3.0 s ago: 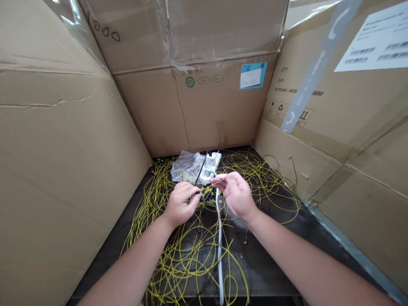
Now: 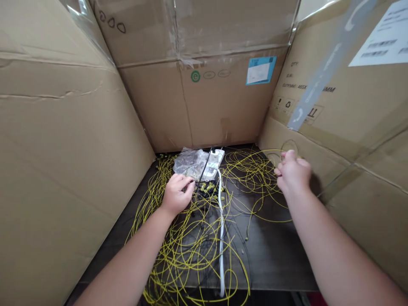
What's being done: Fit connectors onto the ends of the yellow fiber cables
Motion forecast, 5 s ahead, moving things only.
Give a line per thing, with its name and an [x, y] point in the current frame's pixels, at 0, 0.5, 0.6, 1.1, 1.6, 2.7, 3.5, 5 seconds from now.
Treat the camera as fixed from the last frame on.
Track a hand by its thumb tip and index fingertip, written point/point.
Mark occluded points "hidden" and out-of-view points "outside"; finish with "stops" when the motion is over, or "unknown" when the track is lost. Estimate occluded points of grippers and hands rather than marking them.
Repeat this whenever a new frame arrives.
left hand: [194, 183]/[197, 183] [209, 192]/[210, 190] [210, 193]/[211, 189] [171, 164]/[175, 165] [169, 187]/[173, 188] [150, 167]/[150, 182] [145, 177]/[141, 189] [141, 171]/[145, 186]
right hand: [287, 148]/[280, 155] [263, 157]/[284, 142] [259, 159]/[273, 145] [249, 164]/[254, 153] [243, 169]/[246, 159] [237, 174]/[239, 166] [235, 173]/[237, 167] [232, 177]/[235, 169]

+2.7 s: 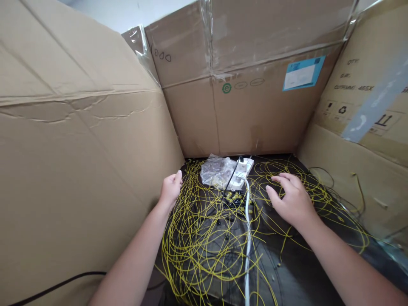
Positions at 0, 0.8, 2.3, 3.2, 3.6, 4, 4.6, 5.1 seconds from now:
left hand: [182, 171]/[180, 183] [176, 178]/[173, 188] [174, 172]/[176, 187] [172, 173]/[176, 184] [178, 173]/[176, 184] [185, 167]/[186, 166] [185, 173]/[188, 169] [189, 174]/[189, 173]
right hand: [269, 186]/[272, 178] [266, 186]/[269, 179] [263, 189]/[266, 182] [265, 189]/[266, 191] [274, 186]/[277, 195] [272, 187]/[274, 195] [268, 189]/[271, 195] [267, 190]/[270, 196]

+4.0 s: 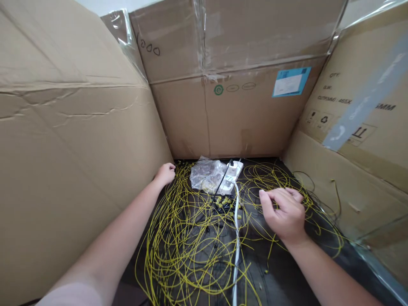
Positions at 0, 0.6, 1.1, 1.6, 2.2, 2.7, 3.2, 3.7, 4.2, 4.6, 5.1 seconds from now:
yellow fiber cable: hidden hidden [178, 175] [178, 168] [173, 156] [232, 201] [231, 204] [227, 201] [226, 200] [231, 204] [232, 189]
left hand: [174, 171]/[176, 169] [174, 176]/[177, 172] [178, 177]/[178, 176] [179, 163]/[175, 160] [161, 117]/[164, 119] [242, 205]/[235, 202] [233, 209]/[233, 205] [227, 206]/[226, 214] [225, 203]/[226, 205] [230, 210]/[236, 203] [220, 200]/[225, 199]
right hand: [262, 195]/[263, 202] [258, 196]/[260, 202] [257, 197]/[260, 203] [260, 197]/[263, 203] [259, 198]/[260, 203] [240, 212]/[235, 197] [234, 206]/[229, 200] [231, 205]/[225, 206] [229, 205]/[226, 200] [231, 207]/[231, 212] [260, 187]/[256, 190]

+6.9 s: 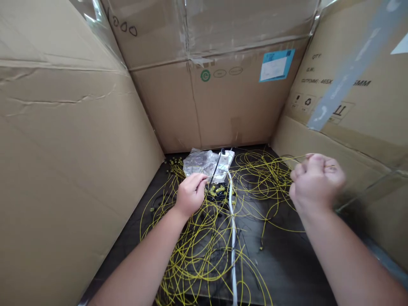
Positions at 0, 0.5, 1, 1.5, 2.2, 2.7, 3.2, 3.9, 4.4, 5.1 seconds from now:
yellow fiber cable: [255, 167] [283, 167] [341, 140] hidden hidden hidden hidden hidden hidden hidden
yellow fiber cable: hidden hidden hidden hidden [159, 192] [162, 199] [161, 191] [181, 192] [189, 194] [214, 167]
left hand: [206, 182]/[211, 180] [199, 176]/[201, 175] [207, 180]/[208, 174] [221, 193]/[222, 194] [145, 204]/[153, 201] [155, 213]/[157, 213] [154, 200]/[158, 189] [185, 192]/[181, 187] [189, 194]/[187, 191] [167, 188]/[167, 188]

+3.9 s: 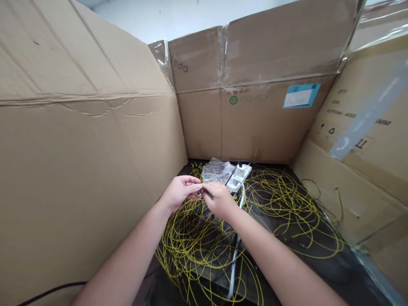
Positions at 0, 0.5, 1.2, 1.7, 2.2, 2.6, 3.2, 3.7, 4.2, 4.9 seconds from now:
yellow fiber cable: [201, 188] [207, 190] [230, 174] [240, 189] [231, 194] [230, 193] [229, 193] [228, 193] [229, 196] [237, 175]
left hand: [204, 187]/[201, 184] [207, 190]/[205, 187] [188, 185]/[188, 185] [236, 198]/[245, 190] [230, 199]/[232, 201] [229, 197]/[232, 198] [223, 190]/[221, 197] [225, 192]/[222, 200] [227, 197]/[229, 199] [212, 179]/[218, 176]
right hand: [204, 192]/[198, 193] [208, 194]/[202, 198] [285, 155]/[273, 160] [239, 191]/[237, 188] [235, 191]/[231, 192] [234, 193]/[231, 192] [235, 194]/[236, 195] [235, 195]/[232, 193] [231, 196]/[230, 200] [282, 173]/[281, 180]

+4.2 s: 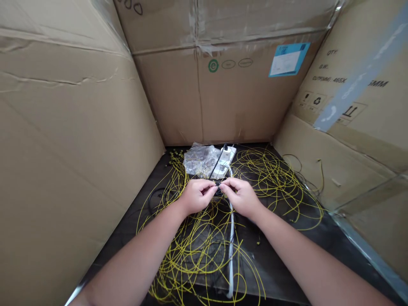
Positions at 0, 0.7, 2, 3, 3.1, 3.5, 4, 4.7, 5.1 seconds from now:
yellow fiber cable: [218, 186] [226, 162] [245, 164] [268, 166] hidden hidden hidden hidden hidden
yellow fiber cable: hidden hidden hidden hidden hidden hidden [168, 163] [175, 152] [196, 212]
left hand: [216, 189]/[218, 189] [196, 170]/[202, 165] [181, 162]/[186, 160] [213, 184]/[215, 180] [210, 176]/[211, 173] [161, 159]/[164, 159] [163, 167]/[165, 162] [162, 149]/[163, 143] [213, 181]/[221, 165]
right hand: [220, 186]/[219, 191] [276, 154]/[275, 162] [310, 153]/[305, 157] [269, 157]/[284, 153] [276, 158]/[307, 151] [254, 166]/[253, 160] [242, 174]/[240, 170] [241, 176]/[238, 172] [230, 188]/[226, 173]

